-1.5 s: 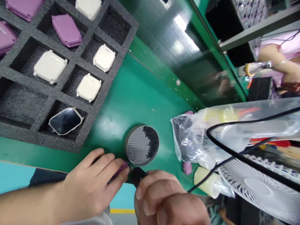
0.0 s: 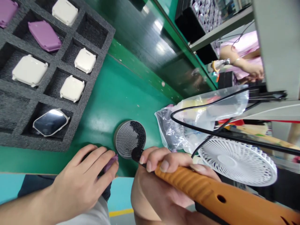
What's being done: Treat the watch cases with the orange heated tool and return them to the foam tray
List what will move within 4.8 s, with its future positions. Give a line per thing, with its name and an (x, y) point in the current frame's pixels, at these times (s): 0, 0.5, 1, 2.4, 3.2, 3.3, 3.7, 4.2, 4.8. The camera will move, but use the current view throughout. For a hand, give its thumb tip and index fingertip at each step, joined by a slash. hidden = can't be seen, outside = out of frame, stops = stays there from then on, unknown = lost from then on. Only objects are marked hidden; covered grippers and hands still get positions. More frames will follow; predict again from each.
orange electric tool with black tip: (206, 193) (179, 191) (156, 190) (201, 193) (188, 195) (185, 200) (169, 195) (152, 188) (199, 199)
left hand: (109, 173)/(117, 162) (116, 174)/(119, 162) (115, 173)/(119, 162) (107, 172)/(115, 164) (110, 171)/(119, 163) (112, 172)/(119, 163) (110, 172)/(119, 162) (111, 172)/(119, 161) (109, 175)/(118, 162)

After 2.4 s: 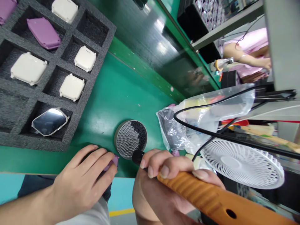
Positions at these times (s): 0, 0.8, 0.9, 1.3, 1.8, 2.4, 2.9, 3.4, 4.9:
orange electric tool with black tip: (206, 197) (193, 199) (190, 204) (173, 198) (154, 191) (205, 204) (201, 193) (175, 202) (151, 186)
purple watch case: (111, 164) (111, 164) (111, 164) (111, 163) (111, 163) (111, 163) (112, 163) (112, 163) (114, 158)
left hand: (108, 173)/(115, 165) (111, 171)/(119, 164) (112, 172)/(120, 163) (111, 172)/(120, 162) (112, 173)/(119, 162) (109, 176)/(119, 162) (107, 176)/(117, 164) (115, 174)/(120, 164) (115, 172)/(120, 160)
right hand: outside/(202, 175) outside/(215, 196) outside/(220, 202) unknown

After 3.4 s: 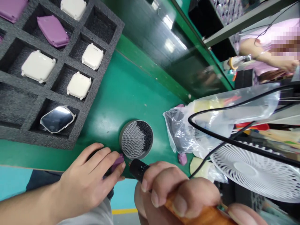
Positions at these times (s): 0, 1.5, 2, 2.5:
orange electric tool with black tip: (187, 211) (158, 191) (153, 188) (147, 184)
right hand: (211, 223)/outside (199, 201)/(172, 208) unknown

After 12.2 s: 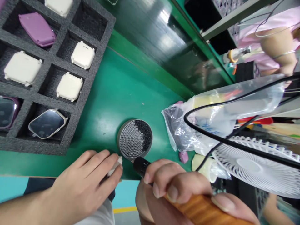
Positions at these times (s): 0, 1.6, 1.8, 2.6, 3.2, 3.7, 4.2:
orange electric tool with black tip: (195, 207) hidden hidden (196, 206) (167, 202) hidden hidden

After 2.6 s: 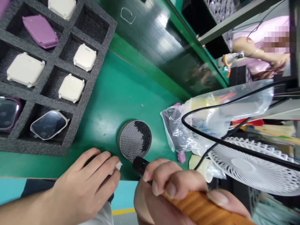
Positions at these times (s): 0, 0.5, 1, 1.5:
orange electric tool with black tip: (195, 205) (167, 201) hidden hidden
left hand: (107, 181)/(117, 171) (113, 180)/(123, 167) stops
right hand: outside/(218, 199) outside unknown

